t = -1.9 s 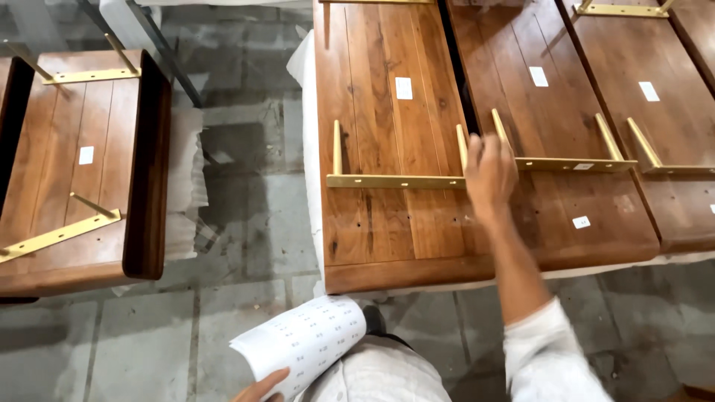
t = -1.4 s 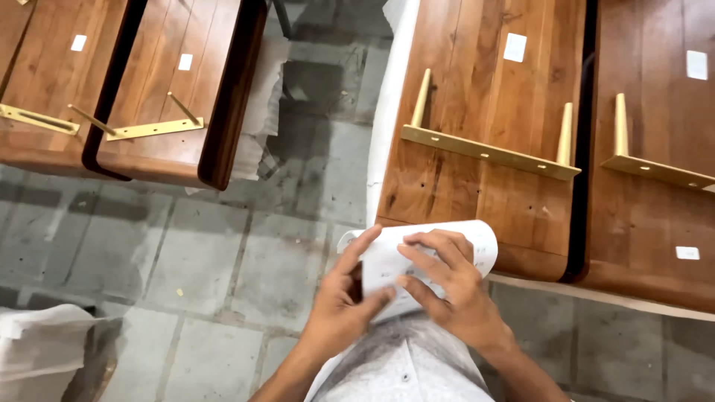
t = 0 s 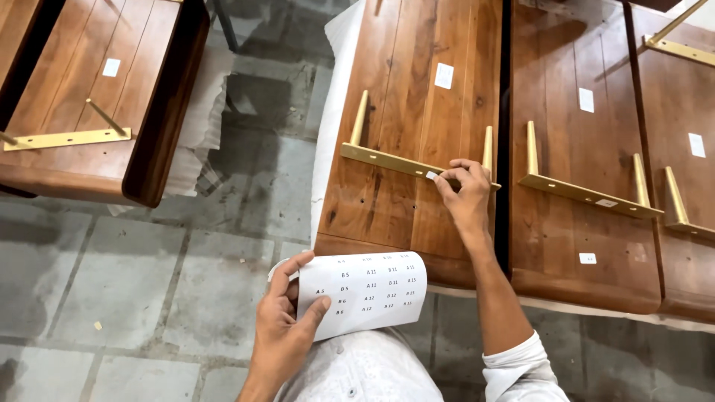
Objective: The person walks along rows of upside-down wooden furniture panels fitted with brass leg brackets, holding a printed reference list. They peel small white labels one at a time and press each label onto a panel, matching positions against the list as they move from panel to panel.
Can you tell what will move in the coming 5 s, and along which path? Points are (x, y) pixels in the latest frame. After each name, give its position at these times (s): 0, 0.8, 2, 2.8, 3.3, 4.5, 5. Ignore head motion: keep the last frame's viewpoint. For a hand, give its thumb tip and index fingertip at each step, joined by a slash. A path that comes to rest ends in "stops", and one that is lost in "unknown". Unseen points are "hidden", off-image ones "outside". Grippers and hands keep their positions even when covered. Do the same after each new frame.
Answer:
printed white label sheet: (360, 293) (359, 289) (367, 300) (372, 314) (374, 314) (253, 291) (220, 288)
small white label: hidden hidden hidden hidden (401, 297) (420, 229) (425, 229)
left hand: (330, 300)/(314, 256) (329, 295)/(315, 250) (335, 308)/(319, 262) (365, 313)/(357, 281) (363, 323)/(342, 287) (213, 296)/(186, 263) (180, 291)/(155, 257)
right hand: (438, 179)/(443, 176) (427, 173)/(434, 169) (445, 176)/(435, 162) (365, 308)/(365, 289) (397, 295)/(397, 285) (429, 224)/(432, 225) (424, 228)/(450, 214)

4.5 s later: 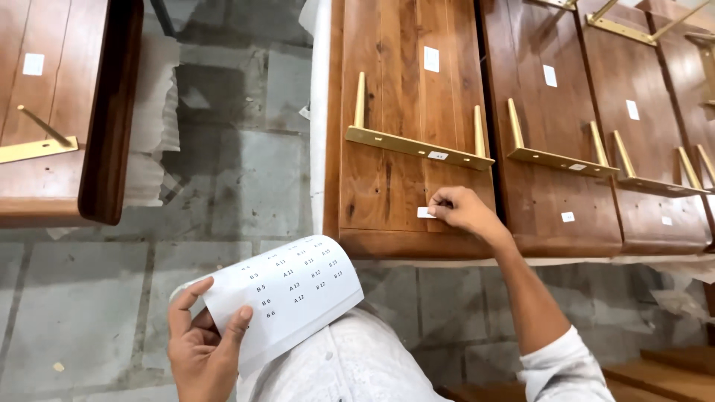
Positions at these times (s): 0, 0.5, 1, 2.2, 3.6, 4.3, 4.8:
printed white label sheet: (285, 297) (246, 300) (236, 306) (11, 367) outside outside outside
brass leg bracket: (34, 148) (34, 148) (34, 148) (34, 148) (34, 158) (12, 140) (12, 140)
left hand: (247, 310)/(208, 280) (205, 310)/(167, 279) (194, 306)/(163, 269) outside outside outside outside
right hand: (435, 207)/(437, 207) (425, 210)/(449, 195) (420, 209)/(438, 208) (197, 278)/(203, 273) (90, 132)/(110, 133) outside outside

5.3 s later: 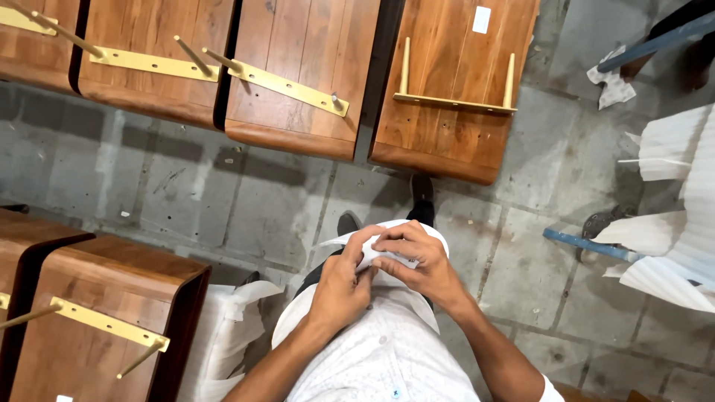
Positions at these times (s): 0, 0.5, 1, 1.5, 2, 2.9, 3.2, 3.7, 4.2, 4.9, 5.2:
printed white label sheet: (385, 255) (385, 237) (359, 254) (368, 233) (365, 239) (370, 242) (371, 246) (373, 244) (370, 224) (378, 237) (374, 249)
small white label: hidden (426, 181) (467, 107) stops
small white label: hidden hidden hidden hidden hidden hidden hidden hidden hidden (386, 222) (451, 143)
left hand: (373, 268)/(379, 225) (369, 262)/(356, 215) (344, 277)/(322, 236) (354, 267)/(334, 229) (350, 270)/(330, 231) (355, 274)/(334, 236) (356, 277)/(337, 238) (356, 269)/(340, 236) (372, 256)/(359, 223) (366, 261)/(353, 229) (361, 270)/(345, 239)
right hand: (376, 265)/(375, 247) (432, 191)/(435, 185) (468, 115)/(470, 112) (467, 115)/(470, 113) (466, 109)/(471, 111) (476, 118)/(475, 96) (397, 149)/(428, 122) (447, 176)/(468, 172) (375, 250)/(371, 226) (393, 225)/(391, 219) (456, 145)/(456, 145)

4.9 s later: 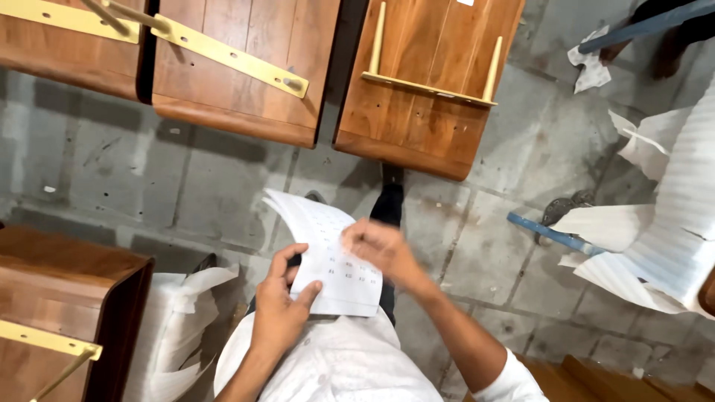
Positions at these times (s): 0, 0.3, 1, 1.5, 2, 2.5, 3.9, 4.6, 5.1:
printed white label sheet: (335, 257) (331, 267) (337, 253) (324, 255) (293, 266) (223, 261) (149, 366) (92, 205) (63, 163)
brass leg bracket: (229, 56) (229, 56) (229, 56) (229, 56) (229, 56) (229, 56) (229, 56) (235, 58) (248, 60)
small white label: (344, 240) (423, 137) (429, 125) stops
left hand: (320, 285)/(306, 247) (315, 291)/(297, 255) (321, 285)/(301, 252) (306, 284)/(285, 248) (268, 298)/(257, 260) (241, 362)/(191, 317) outside/(118, 385) (92, 260)/(50, 220) (39, 205)/(11, 159)
right hand: (353, 241)/(351, 234) (428, 138)/(427, 138) (431, 123)/(445, 125) (436, 120)/(446, 133) (366, 205)/(364, 209) (269, 237)/(224, 161) (317, 170)/(332, 143) (304, 83)/(312, 81) (317, 51)/(320, 65)

